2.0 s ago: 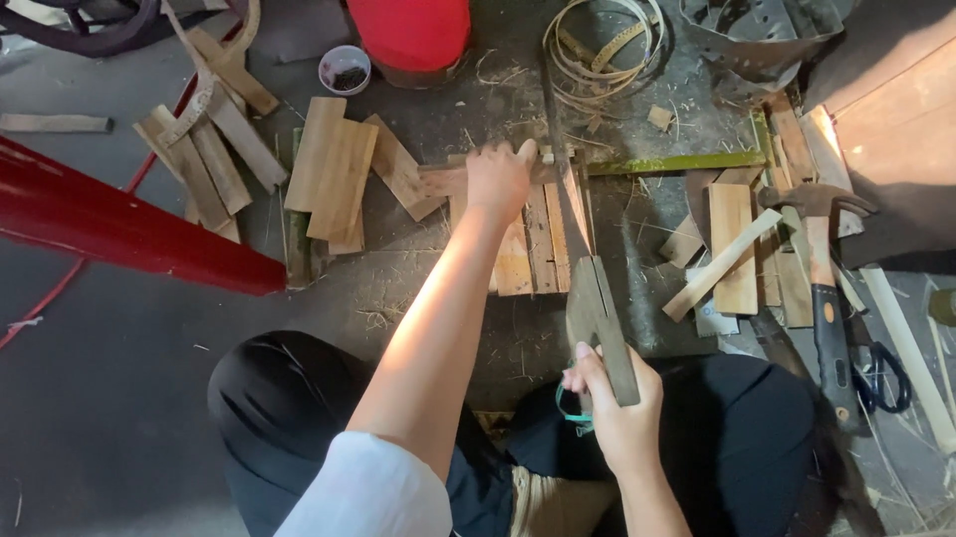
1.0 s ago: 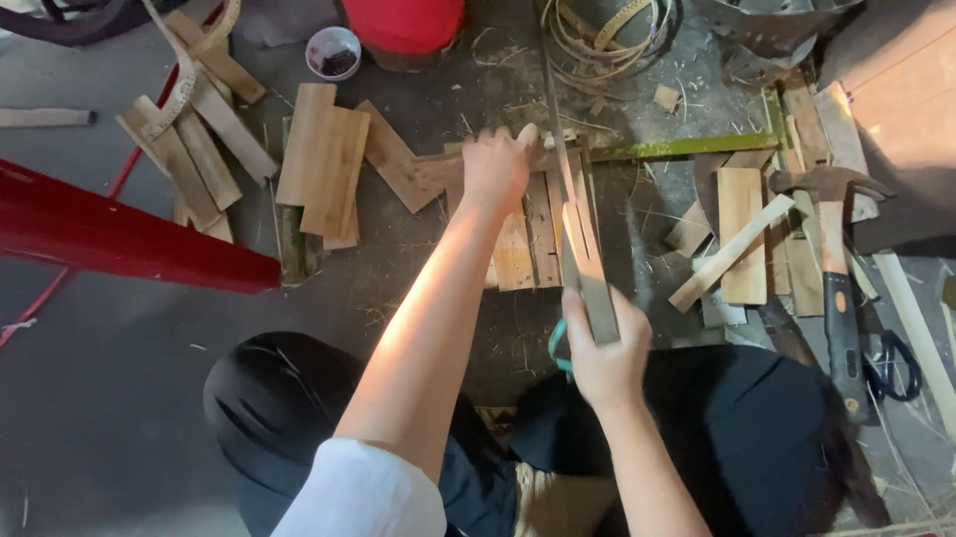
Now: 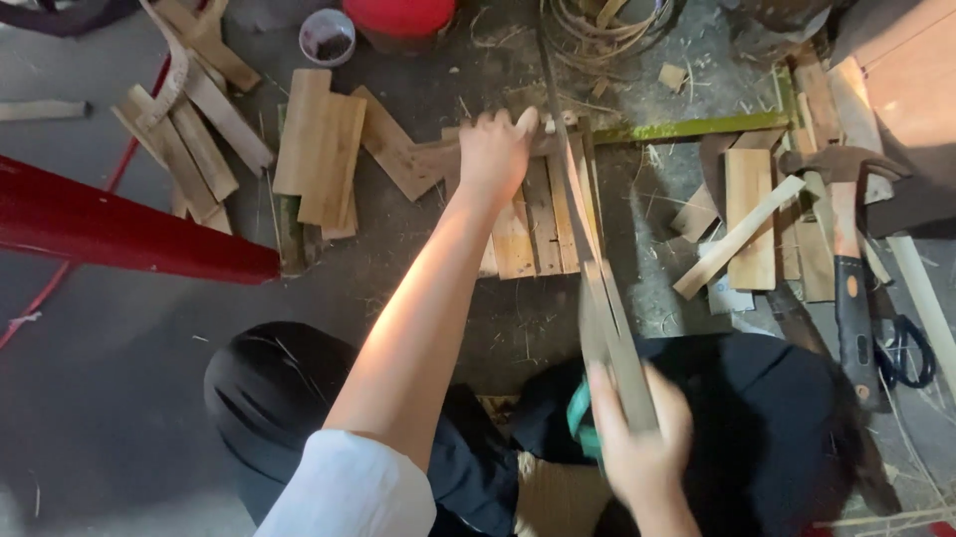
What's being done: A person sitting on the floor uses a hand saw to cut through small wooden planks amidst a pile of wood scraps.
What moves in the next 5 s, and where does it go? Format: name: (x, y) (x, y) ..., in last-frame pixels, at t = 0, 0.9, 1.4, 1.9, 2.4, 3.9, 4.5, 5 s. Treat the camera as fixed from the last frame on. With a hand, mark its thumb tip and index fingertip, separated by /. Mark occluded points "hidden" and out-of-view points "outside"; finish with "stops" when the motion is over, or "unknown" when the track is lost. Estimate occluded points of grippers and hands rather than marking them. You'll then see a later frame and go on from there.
hand saw with wooden handle: (586, 239) (567, 177) (572, 170) (588, 253) (604, 315) (567, 185) (576, 207) (601, 312)
left hand: (499, 144)/(521, 130) (519, 138)/(516, 137) (505, 153)/(521, 132) (503, 146)/(519, 131) (494, 152)/(521, 126) (504, 159)/(522, 140) (502, 186)/(524, 143) (501, 185)/(525, 141)
right hand: (596, 372)/(602, 410) (566, 291)/(568, 337) (570, 283)/(582, 324) (595, 393)/(591, 406) (622, 467)/(613, 492) (561, 302)/(571, 335) (576, 335)/(585, 369) (609, 451)/(612, 485)

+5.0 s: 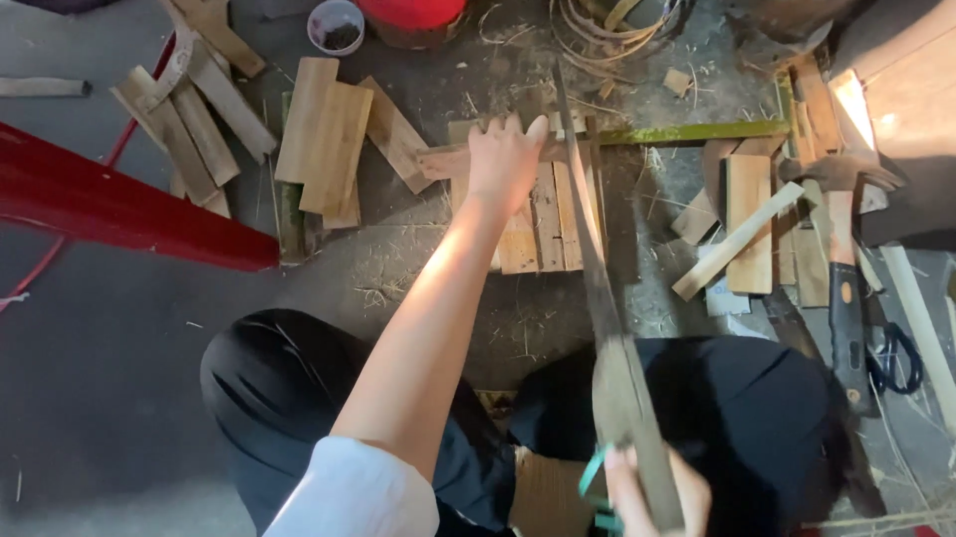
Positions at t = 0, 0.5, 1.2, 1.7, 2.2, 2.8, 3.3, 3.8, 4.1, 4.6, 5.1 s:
hand saw with wooden handle: (605, 310) (588, 261) (589, 256) (580, 173) (679, 308) (615, 288) (602, 292) (599, 275) (584, 223) stops
left hand: (506, 182)/(532, 139) (504, 179)/(527, 137) (533, 135)/(519, 149) (524, 144)/(528, 146) (509, 157)/(527, 139) (502, 149)/(522, 137) (504, 150)/(524, 136) stops
right hand: (610, 449)/(612, 483) (591, 401)/(603, 432) (588, 393)/(597, 430) (571, 300)/(576, 336) (688, 457)/(667, 501) (616, 432)/(615, 465) (612, 432)/(611, 467) (609, 413)/(619, 459) (584, 354)/(594, 391) (599, 357)/(611, 398) (597, 356)/(609, 394)

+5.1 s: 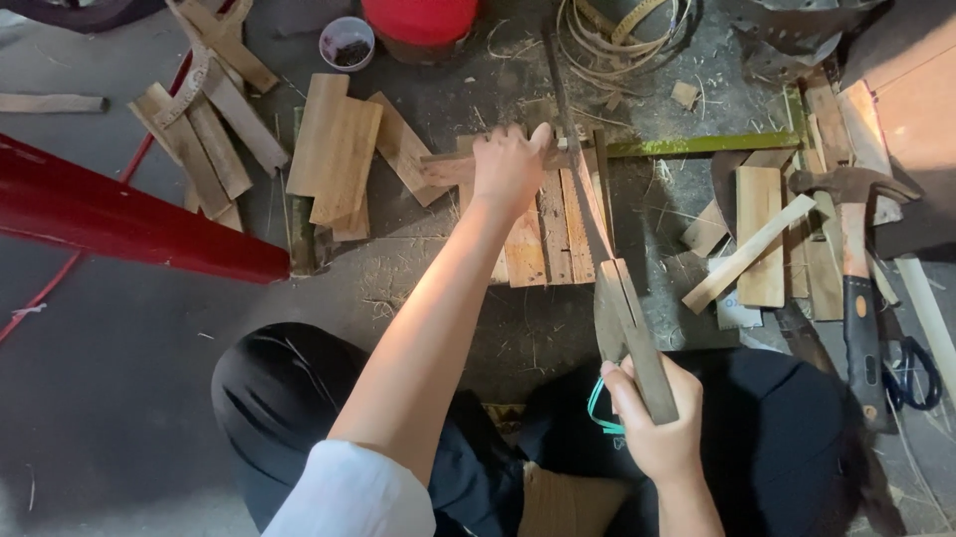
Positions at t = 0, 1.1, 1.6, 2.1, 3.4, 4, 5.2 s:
hand saw with wooden handle: (600, 236) (583, 181) (596, 256) (600, 306) (576, 194) (583, 174) (604, 204)
left hand: (521, 157)/(534, 146) (530, 144)/(534, 145) (513, 162)/(535, 145) (512, 157)/(533, 143) (510, 158)/(533, 138) (536, 167)/(532, 148) (552, 171)/(548, 175)
right hand: (607, 366)/(620, 404) (573, 298)/(582, 329) (591, 383)/(608, 414) (594, 437)/(607, 473) (566, 319)/(582, 351) (571, 295)/(582, 323) (593, 324)/(596, 362)

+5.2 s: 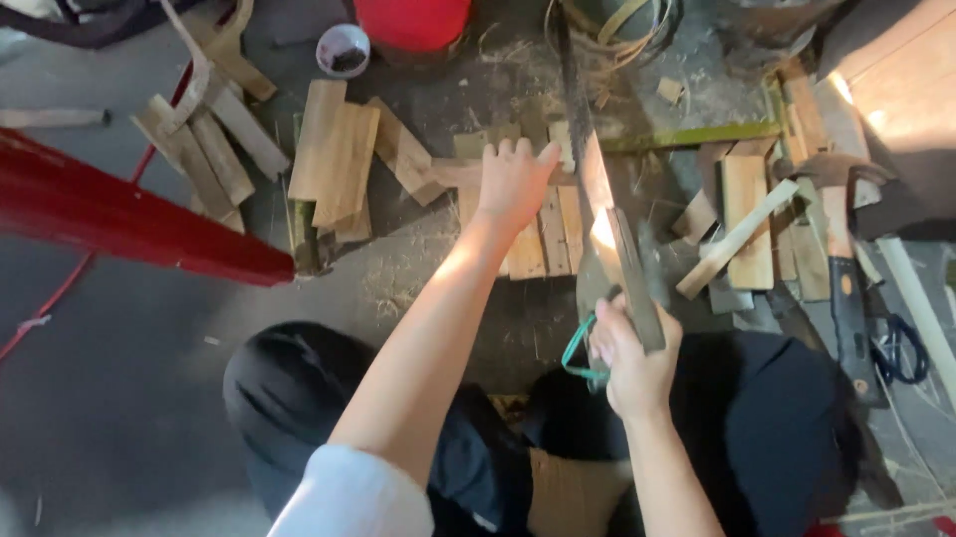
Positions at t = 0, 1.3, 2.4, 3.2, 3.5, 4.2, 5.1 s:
hand saw with wooden handle: (600, 194) (611, 267) (600, 263) (586, 219) (596, 264) (599, 272) (586, 217)
left hand: (548, 170)/(545, 173) (510, 159)/(526, 145) (518, 149)/(531, 140) (516, 154)/(535, 133) (514, 160)/(538, 130) (512, 156)/(529, 140) (513, 156)/(530, 141)
right hand: (595, 309)/(600, 346) (624, 394)/(625, 415) (608, 393)/(619, 424) (591, 344)/(600, 381) (599, 397)/(611, 432) (602, 397)/(614, 425) (592, 339)/(600, 367)

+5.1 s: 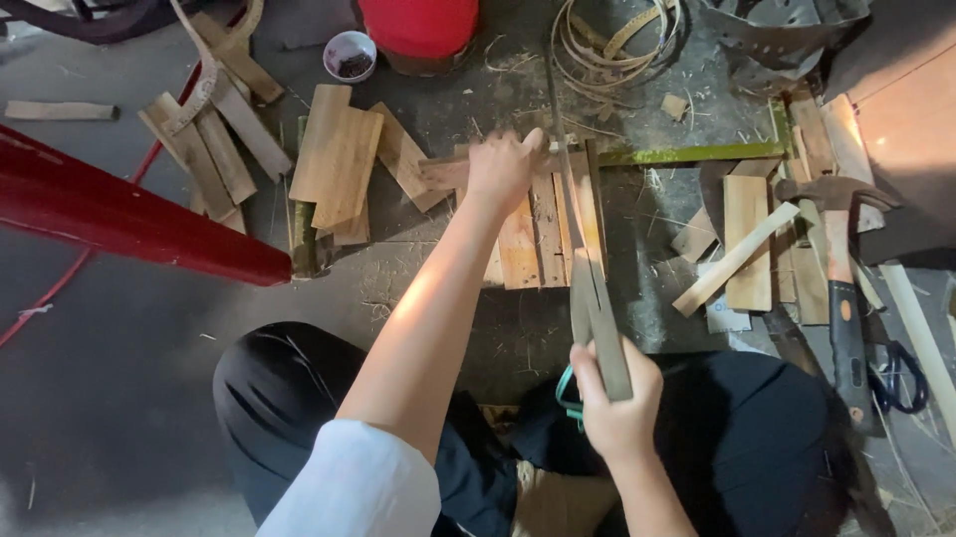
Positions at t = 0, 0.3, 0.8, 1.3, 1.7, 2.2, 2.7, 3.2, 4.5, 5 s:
hand saw with wooden handle: (577, 231) (600, 327) (593, 303) (579, 230) (575, 205) (661, 364) (604, 282) (599, 273) (589, 258) (591, 273)
right hand: (577, 354)/(583, 383) (608, 460)/(605, 481) (595, 435)/(597, 459) (579, 351)/(587, 382) (570, 321)/(576, 346) (590, 431)/(595, 453) (607, 416)/(611, 438) (603, 406)/(612, 432) (596, 388)/(603, 421) (594, 399)/(603, 432)

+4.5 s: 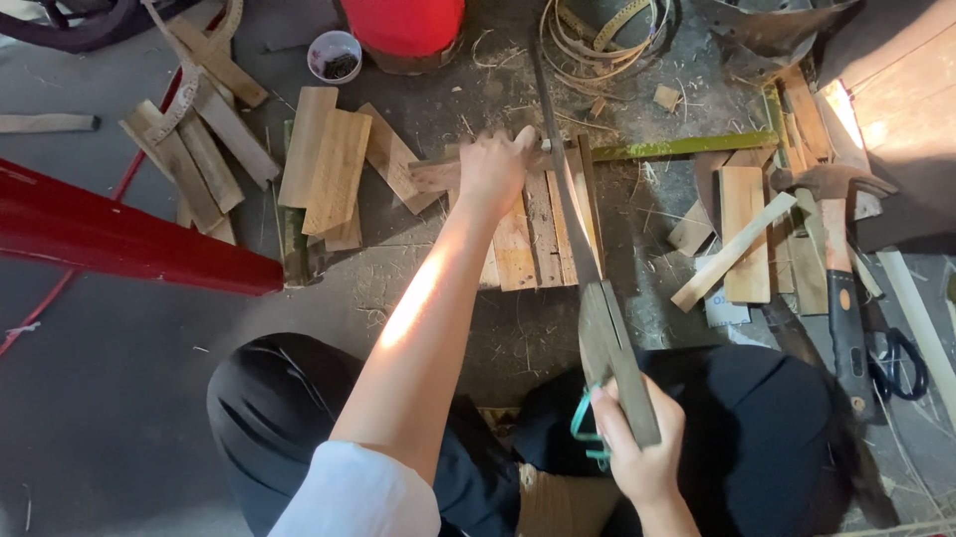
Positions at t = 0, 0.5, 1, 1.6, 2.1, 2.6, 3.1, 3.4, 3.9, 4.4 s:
hand saw with wooden handle: (586, 258) (588, 274) (586, 260) (569, 213) (575, 212) (685, 340) (651, 336) (595, 319) (574, 308) (568, 308)
short notched wooden piece: (487, 169) (486, 169) (487, 168) (484, 168) (485, 172) (494, 171) (419, 185) (414, 226) (446, 224) (472, 231)
left hand: (500, 157)/(520, 146) (501, 161)/(520, 146) (504, 163)/(520, 148) (512, 153)/(516, 153) (501, 163)/(516, 152) (501, 168)/(516, 153) (427, 200)/(406, 189) (425, 235)/(412, 216) (454, 243)/(434, 246) (469, 245)/(454, 247)
right hand: (597, 391)/(605, 425) (595, 402)/(605, 436) (591, 387)/(605, 416) (569, 334)/(579, 365) (579, 336)/(588, 359) (690, 525)/outside (650, 483)/(651, 517) (587, 431)/(597, 447) (576, 436)/(583, 448) (580, 435)/(586, 459)

